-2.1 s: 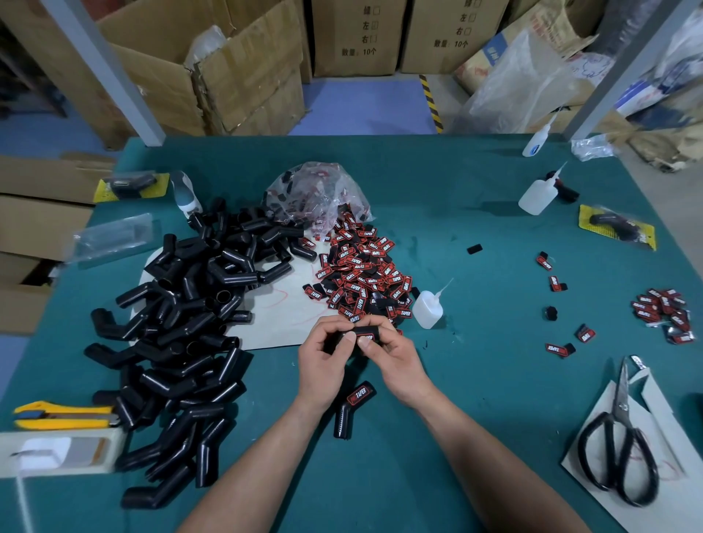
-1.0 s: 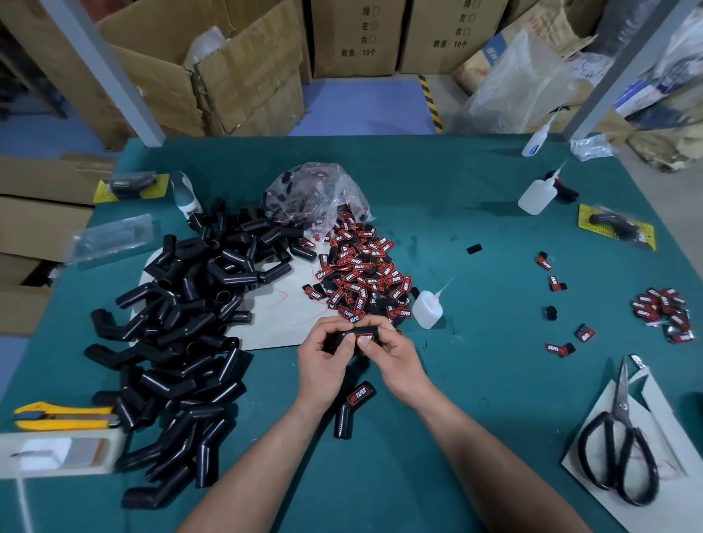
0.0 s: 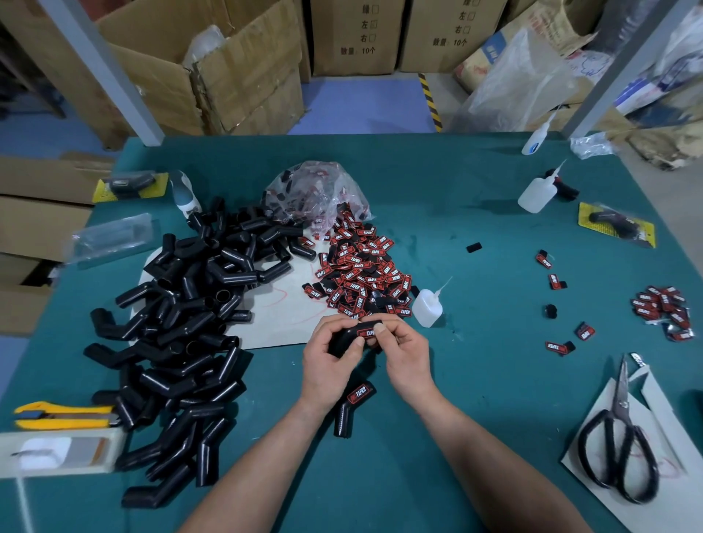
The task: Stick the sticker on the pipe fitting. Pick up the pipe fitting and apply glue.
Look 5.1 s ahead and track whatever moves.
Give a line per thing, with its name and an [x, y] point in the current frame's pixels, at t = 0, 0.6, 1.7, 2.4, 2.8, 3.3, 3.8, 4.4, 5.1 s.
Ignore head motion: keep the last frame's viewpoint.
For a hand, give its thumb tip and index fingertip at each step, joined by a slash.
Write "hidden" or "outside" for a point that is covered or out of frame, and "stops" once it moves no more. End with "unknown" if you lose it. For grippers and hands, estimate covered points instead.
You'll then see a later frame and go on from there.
black angled pipe fitting with red label: [353, 332] [349, 329] [349, 329] [351, 337] [351, 343] [355, 384] stops
plain black angled pipe fitting: [272, 273] [272, 273] [272, 273] [272, 273] [272, 273] [272, 273] [272, 273] [338, 295] [335, 300]
left hand: [359, 337]/[355, 323] [354, 334]/[352, 314] [355, 335]/[352, 320] [355, 340]/[355, 328] [352, 341]/[357, 334] [340, 325]/[347, 326] [321, 308]/[320, 301] [335, 299]/[338, 274] [337, 302]/[332, 288]
right hand: [375, 326]/[365, 328] [371, 330]/[367, 327] [369, 333]/[369, 317] [370, 335]/[369, 326] [368, 345]/[366, 331] [364, 360]/[364, 358] [366, 327]/[368, 322] [368, 324]/[374, 300] [414, 316]/[440, 307]

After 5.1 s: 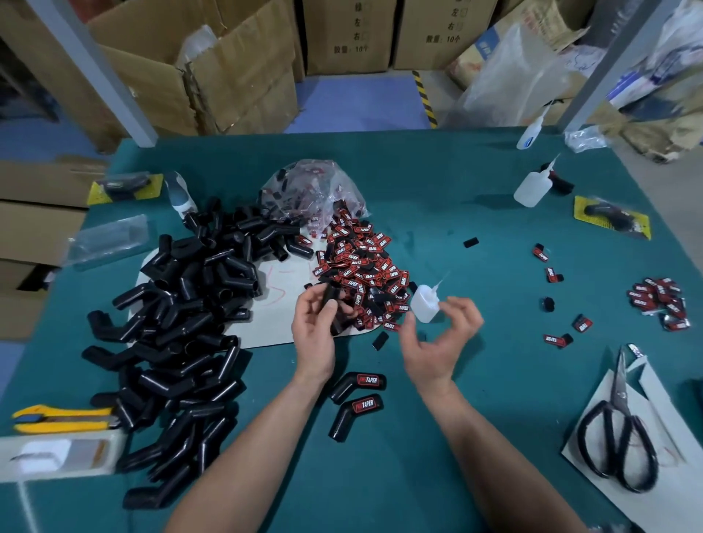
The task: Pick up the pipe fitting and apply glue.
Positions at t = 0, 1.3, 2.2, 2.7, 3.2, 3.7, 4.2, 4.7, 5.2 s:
plain black angled pipe fitting: [333, 297] [339, 286] [348, 291] stops
white glue bottle with needle nozzle: [424, 303] [431, 278] stops
left hand: [334, 299]/[330, 285] [343, 293]/[337, 274] [351, 298]/[345, 278] stops
right hand: [412, 312]/[437, 301] [420, 281]/[422, 273] [434, 275]/[432, 284] stops

